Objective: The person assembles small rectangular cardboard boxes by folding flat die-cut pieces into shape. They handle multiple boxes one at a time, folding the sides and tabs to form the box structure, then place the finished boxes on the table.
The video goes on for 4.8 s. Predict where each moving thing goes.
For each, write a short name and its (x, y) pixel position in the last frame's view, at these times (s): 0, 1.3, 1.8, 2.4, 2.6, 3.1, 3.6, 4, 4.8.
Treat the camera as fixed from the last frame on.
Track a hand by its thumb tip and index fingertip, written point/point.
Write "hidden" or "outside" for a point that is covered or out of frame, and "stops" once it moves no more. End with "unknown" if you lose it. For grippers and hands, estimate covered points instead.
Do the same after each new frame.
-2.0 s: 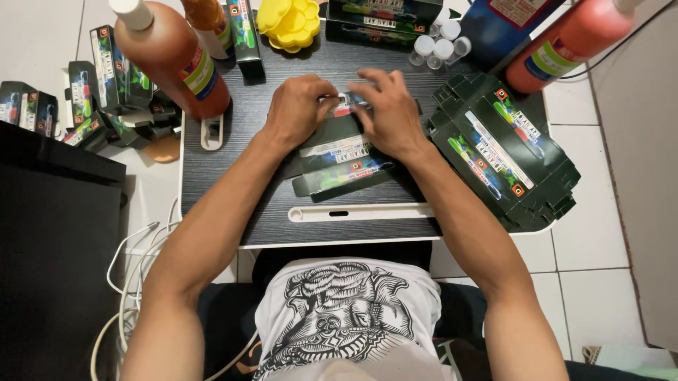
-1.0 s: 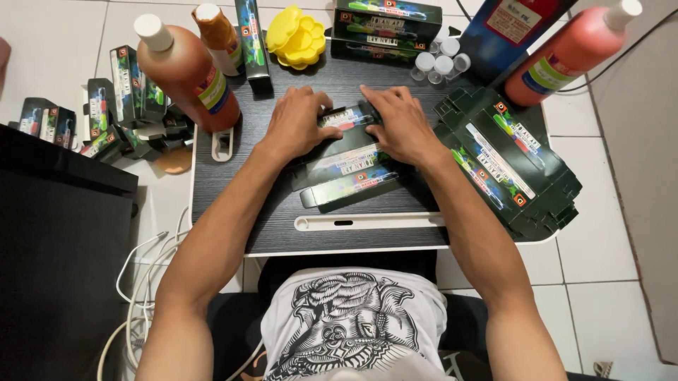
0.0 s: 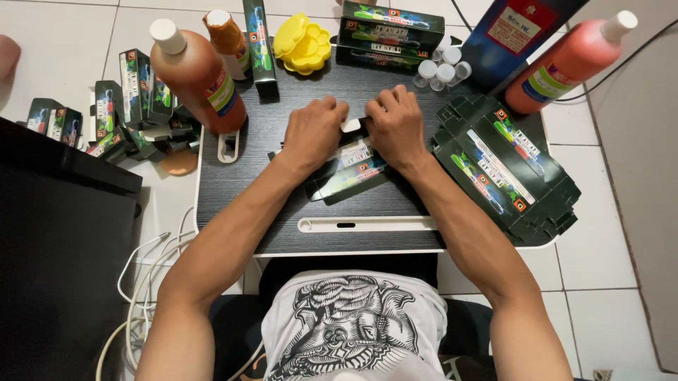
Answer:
dark green printed die-cut box blank with white inside: (351, 156) (350, 153) (352, 151) (350, 149) (350, 149) (346, 135) stops
left hand: (338, 123)/(340, 120) (342, 149)/(330, 147) (323, 145)/(316, 150) (339, 119)/(328, 125) (338, 139)/(333, 115) (341, 133)/(339, 129) (345, 152)/(344, 136) (344, 152)/(343, 133) (344, 150)/(320, 150)
right hand: (369, 115)/(373, 117) (380, 123)/(367, 119) (395, 114)/(386, 108) (384, 123)/(375, 94) (386, 115)/(384, 106) (387, 116)/(381, 114) (365, 157)/(346, 115) (360, 159)/(354, 116) (391, 132)/(390, 101)

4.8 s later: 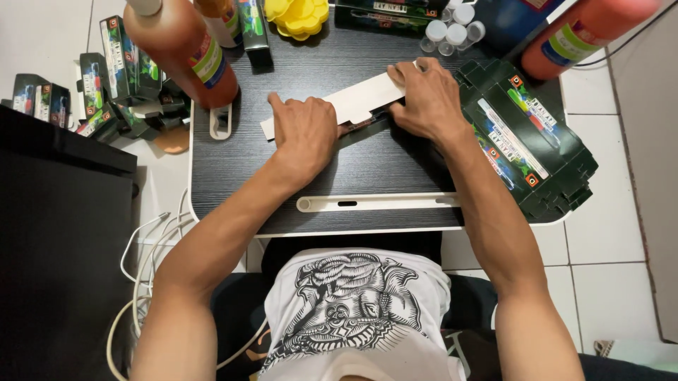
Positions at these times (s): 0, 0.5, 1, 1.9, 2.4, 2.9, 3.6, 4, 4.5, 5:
dark green printed die-cut box blank with white inside: (345, 107) (345, 113) (345, 111) (342, 84) stops
left hand: (345, 125)/(319, 125) (334, 114)/(300, 101) (338, 112)/(303, 90) (316, 89)/(304, 51) (355, 99)/(344, 79) (362, 138)/(348, 105) (366, 143)/(353, 97) (365, 143)/(357, 90) (350, 107)/(345, 110) (342, 113)/(338, 97)
right hand: (396, 104)/(395, 69) (378, 77)/(386, 66) (358, 95)/(387, 60) (393, 67)/(405, 51) (369, 130)/(380, 90) (369, 134)/(370, 87) (372, 131)/(372, 83) (380, 87)/(394, 63) (380, 101)/(381, 101) (368, 101)/(372, 84)

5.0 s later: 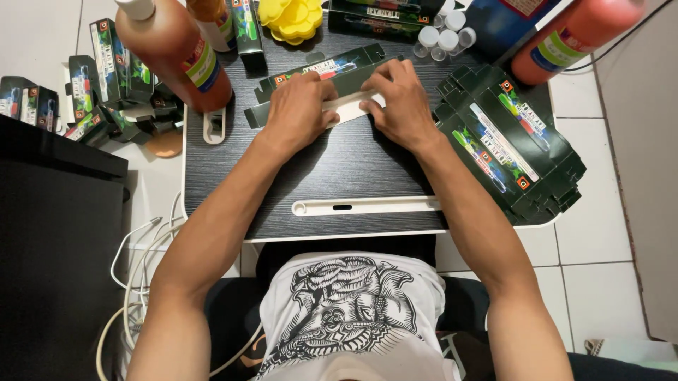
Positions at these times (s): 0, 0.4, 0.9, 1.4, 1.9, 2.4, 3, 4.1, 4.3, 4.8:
dark green printed die-cut box blank with white inside: (333, 89) (330, 91) (330, 93) (336, 90) (370, 71) (357, 123) (360, 117) (356, 119) stops
left hand: (336, 118)/(332, 102) (343, 121)/(336, 117) (332, 132)/(329, 138) (343, 125)/(329, 104) (333, 63)/(314, 53) (322, 73)/(316, 51) (316, 65)/(318, 60) (318, 59)/(315, 60) (316, 60)/(312, 72) (313, 56)/(307, 65)
right hand: (361, 105)/(366, 89) (355, 121)/(347, 108) (380, 110)/(375, 101) (380, 97)/(375, 84) (425, 54)/(429, 27) (369, 104)/(371, 94) (375, 95)/(377, 87) (377, 94)/(377, 86) (377, 94)/(377, 84) (373, 96)/(373, 89)

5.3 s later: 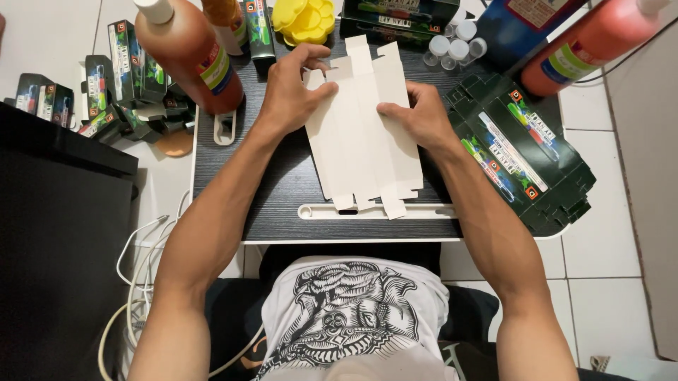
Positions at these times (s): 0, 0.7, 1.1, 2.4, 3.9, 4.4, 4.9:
dark green printed die-cut box blank with white inside: (363, 131) (370, 138) (369, 145) (370, 146) (380, 134) (379, 135) (373, 136)
left hand: (333, 88)/(329, 52) (343, 94)/(332, 78) (347, 108)/(341, 96) (339, 78)/(342, 77) (366, 86)/(352, 66) (363, 86)/(353, 82) (357, 80)/(351, 91)
right hand: (378, 107)/(379, 98) (390, 103)/(404, 67) (360, 121)/(352, 88) (358, 107)/(363, 76) (394, 84)/(408, 48) (395, 82)/(410, 52) (391, 74)/(403, 55)

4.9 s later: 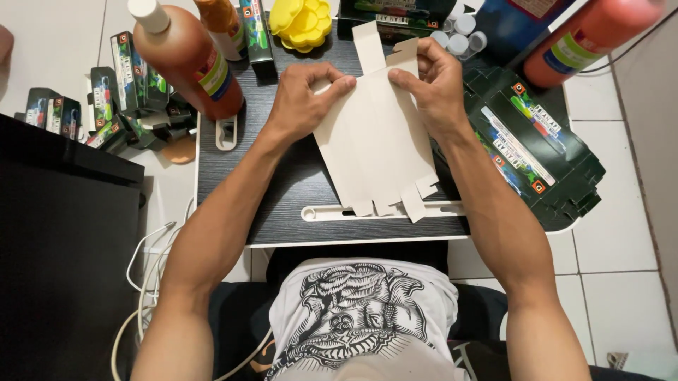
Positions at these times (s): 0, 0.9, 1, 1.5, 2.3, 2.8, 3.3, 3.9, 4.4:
dark green printed die-cut box blank with white inside: (373, 135) (368, 138) (366, 139) (366, 147) (368, 152) (367, 150) stops
left hand: (354, 80)/(349, 92) (344, 78)/(334, 61) (338, 79)/(331, 55) (347, 87)/(346, 56) (368, 139)/(349, 114) (367, 132)/(354, 101) (362, 92)/(355, 84) (360, 93)/(357, 90) (357, 92)/(356, 78)
right hand: (388, 73)/(400, 53) (383, 77)/(392, 59) (381, 81)/(389, 62) (372, 84)/(378, 78) (368, 104)/(359, 101) (389, 101)/(370, 87) (369, 99)/(371, 99) (365, 96)/(370, 78) (362, 87)/(367, 81)

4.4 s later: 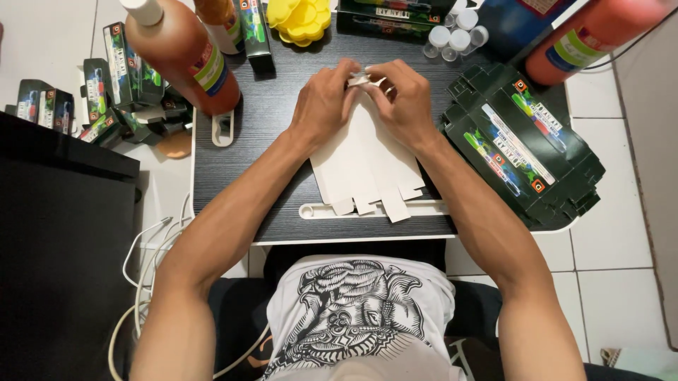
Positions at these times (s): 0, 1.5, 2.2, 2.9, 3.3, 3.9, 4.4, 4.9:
dark green printed die-cut box blank with white inside: (363, 144) (360, 141) (357, 140) (357, 141) (356, 140) (360, 144) (353, 148) (345, 175)
left hand: (356, 87)/(356, 73) (344, 59)/(335, 46) (335, 86)/(334, 47) (351, 98)/(361, 78) (357, 100)/(357, 103) (359, 83)/(362, 83) (372, 80)/(362, 72) (369, 106)/(358, 88)
right hand: (361, 83)/(367, 77) (377, 86)/(385, 71) (374, 89)/(373, 71) (377, 94)/(374, 82) (385, 110)/(368, 78) (385, 92)/(388, 60) (372, 85)/(387, 73) (373, 88)/(379, 89)

